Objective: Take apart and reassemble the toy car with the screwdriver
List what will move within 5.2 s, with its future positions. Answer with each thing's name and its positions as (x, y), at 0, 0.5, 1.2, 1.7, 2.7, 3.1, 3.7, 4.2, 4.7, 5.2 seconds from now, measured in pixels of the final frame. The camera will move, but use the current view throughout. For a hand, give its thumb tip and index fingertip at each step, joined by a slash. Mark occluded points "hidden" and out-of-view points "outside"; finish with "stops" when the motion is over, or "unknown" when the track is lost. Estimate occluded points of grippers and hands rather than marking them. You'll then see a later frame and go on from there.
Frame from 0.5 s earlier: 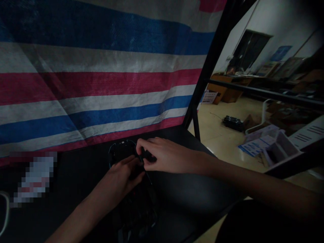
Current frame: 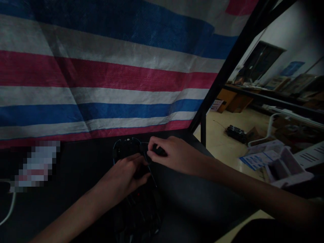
right hand: (153, 157)/(150, 154) (152, 158)/(149, 153) (154, 157)/(149, 153) (154, 156)/(149, 153) (154, 155)/(152, 156) (154, 156)/(149, 152) (155, 153)/(154, 154) (155, 158)/(152, 153) (155, 157)/(150, 152) (164, 153)/(158, 158)

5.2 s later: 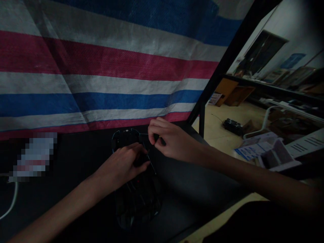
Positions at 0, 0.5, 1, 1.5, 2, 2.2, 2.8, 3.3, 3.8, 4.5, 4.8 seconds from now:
black-handled screwdriver: (156, 138) (155, 139) (156, 137) (155, 142) (158, 137) (158, 137) (168, 147) (165, 142) stops
left hand: (149, 163)/(147, 158) (149, 163)/(147, 156) (148, 163)/(147, 156) (148, 163)/(146, 157) (148, 162)/(147, 156) (148, 163)/(148, 155) (147, 159)/(145, 154) (146, 153)/(146, 154) (143, 151)/(145, 154) (144, 151)/(142, 155) (151, 150)/(151, 151)
right hand: (163, 142)/(157, 146) (159, 146)/(146, 146) (151, 138)/(149, 136) (160, 146)/(144, 149) (159, 147)/(145, 143) (164, 148)/(150, 142) (172, 152)/(157, 147) (168, 150)/(154, 144) (167, 149)/(154, 145) (171, 150)/(158, 145) (171, 150)/(157, 146)

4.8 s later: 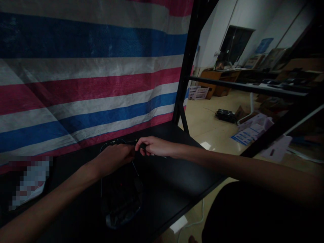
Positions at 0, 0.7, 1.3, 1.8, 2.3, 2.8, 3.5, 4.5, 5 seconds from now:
blue and black toy car: (122, 184) (118, 185) (119, 188) (119, 187) (117, 190) (120, 189) (121, 188) (122, 193) (122, 194)
black-handled screwdriver: (146, 147) (146, 147) (144, 148) (144, 151) (145, 152) (144, 153) (147, 146) (94, 166) (95, 169)
left hand: (134, 157)/(136, 157) (135, 162)/(133, 164) (129, 169)/(131, 164) (130, 166)/(129, 163) (130, 164)/(128, 164) (128, 164)/(126, 167) (126, 153)/(130, 149) (98, 178)/(98, 155) (98, 178)/(98, 155)
right hand: (150, 153)/(136, 152) (150, 152)/(137, 152) (148, 153)/(136, 153) (149, 156)/(136, 156) (150, 159)/(136, 159) (149, 159)/(135, 159) (149, 151)/(138, 149) (85, 175)/(87, 173) (87, 173)/(90, 173)

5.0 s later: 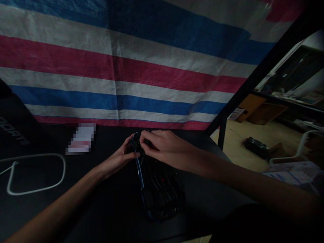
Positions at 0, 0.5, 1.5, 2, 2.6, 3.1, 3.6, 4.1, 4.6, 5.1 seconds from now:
black-handled screwdriver: (148, 144) (148, 148) (151, 144) (150, 149) (152, 151) (146, 147) (151, 151) (152, 148) (152, 146) (153, 149)
right hand: (143, 146)/(143, 147) (142, 151)/(139, 146) (143, 151)/(141, 153) (145, 154)/(142, 151) (144, 155)/(140, 151) (139, 150)/(140, 153) (143, 155)/(139, 151) (145, 152)/(143, 152) (145, 150)/(143, 149) (144, 154)/(140, 153)

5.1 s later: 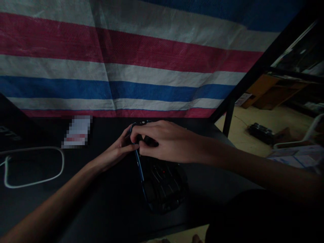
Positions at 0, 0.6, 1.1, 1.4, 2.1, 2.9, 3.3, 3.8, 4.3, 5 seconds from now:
black-handled screwdriver: (148, 141) (148, 141) (145, 141) (148, 142) (178, 132) (189, 153) stops
right hand: (140, 147)/(136, 146) (143, 147)/(140, 147) (143, 144)/(135, 140) (153, 144)/(144, 150) (171, 129)/(166, 122) (148, 124)/(154, 119) (127, 136)/(143, 114) (129, 133)/(135, 124) (128, 140)/(139, 122) (130, 142)/(136, 125)

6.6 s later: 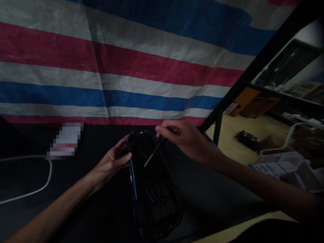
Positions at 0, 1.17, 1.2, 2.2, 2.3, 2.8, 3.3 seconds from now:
blue and black toy car: (152, 182) (153, 189) stops
black-handled screwdriver: (157, 146) (145, 156) stops
right hand: (157, 129)/(159, 139) (138, 161)/(134, 155) (138, 160)/(135, 156) (139, 159)/(135, 159) (139, 160)/(135, 158) (139, 162)/(135, 161) (140, 161)/(138, 162)

